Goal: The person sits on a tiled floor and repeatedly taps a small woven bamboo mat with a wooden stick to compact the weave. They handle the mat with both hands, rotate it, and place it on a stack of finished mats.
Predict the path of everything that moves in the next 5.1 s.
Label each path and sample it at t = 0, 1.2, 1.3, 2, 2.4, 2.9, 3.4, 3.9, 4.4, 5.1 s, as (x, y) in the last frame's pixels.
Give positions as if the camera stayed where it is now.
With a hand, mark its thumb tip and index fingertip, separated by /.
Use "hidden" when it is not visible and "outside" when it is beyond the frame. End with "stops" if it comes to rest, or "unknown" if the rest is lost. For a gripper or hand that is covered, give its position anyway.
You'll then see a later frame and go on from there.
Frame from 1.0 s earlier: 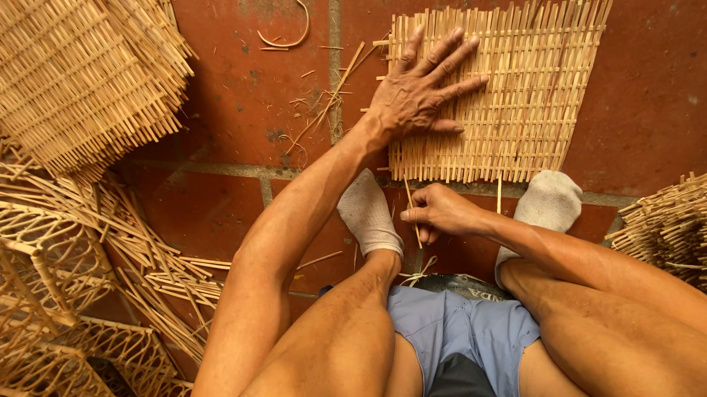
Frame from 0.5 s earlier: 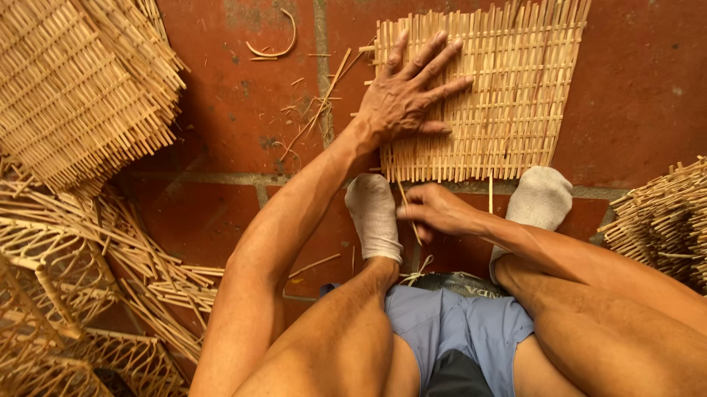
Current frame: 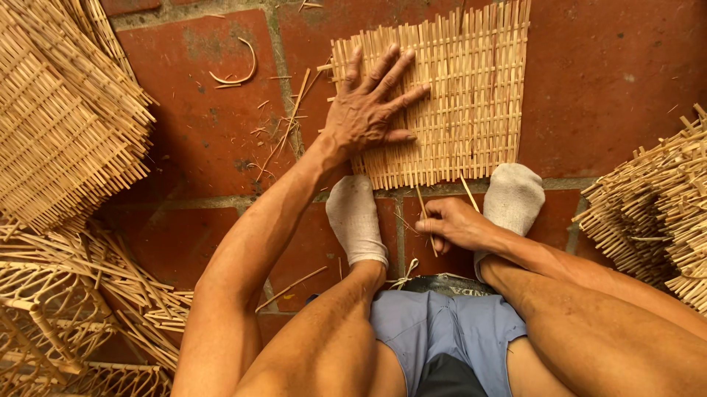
woven bamboo mat with protruding strips: (432, 97) (422, 100) (420, 101) (417, 101) (420, 101) (417, 100) (420, 101) (419, 98) (416, 99) outside
flat wooden stick: (426, 219) (479, 212) (476, 212) (469, 210) (476, 209) (532, 145) (544, 102) (548, 88) (512, 74) outside
left hand: (418, 143)/(429, 82) (481, 141)/(505, 98) (479, 144)/(501, 100) (477, 145)/(497, 100) (474, 144)/(495, 96) (473, 148)/(494, 95) (449, 115)/(451, 69) (357, 116)/(329, 85) (311, 117)/(309, 75) (298, 135)/(286, 101)
right hand: (418, 224)/(423, 231) (469, 218)/(479, 227) (465, 213)/(475, 222) (460, 211)/(469, 221) (478, 204)/(480, 210) (530, 152)/(520, 139) (531, 115)/(522, 99) (526, 104)/(526, 81) (484, 83)/(495, 59) outside

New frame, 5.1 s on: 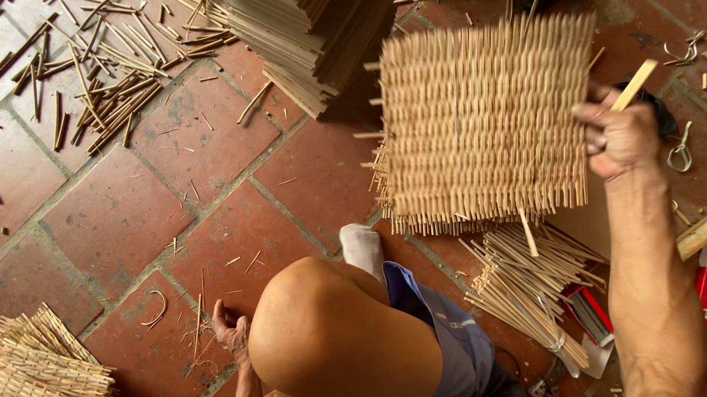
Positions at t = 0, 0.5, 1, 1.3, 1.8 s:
woven bamboo mat with protruding strips: (484, 119) (451, 128) hidden hidden hidden
flat wooden stick: (630, 90) (492, 151) (343, 220) (350, 216) (348, 216)
woven bamboo mat: (39, 373) (39, 373) (39, 373) outside outside
left hand: (233, 318)/(213, 302) outside outside outside outside
right hand: (571, 109)/(575, 97) (465, 171)/(475, 139) (341, 219)/(335, 213) (346, 223)/(341, 221) (351, 226)/(345, 223)

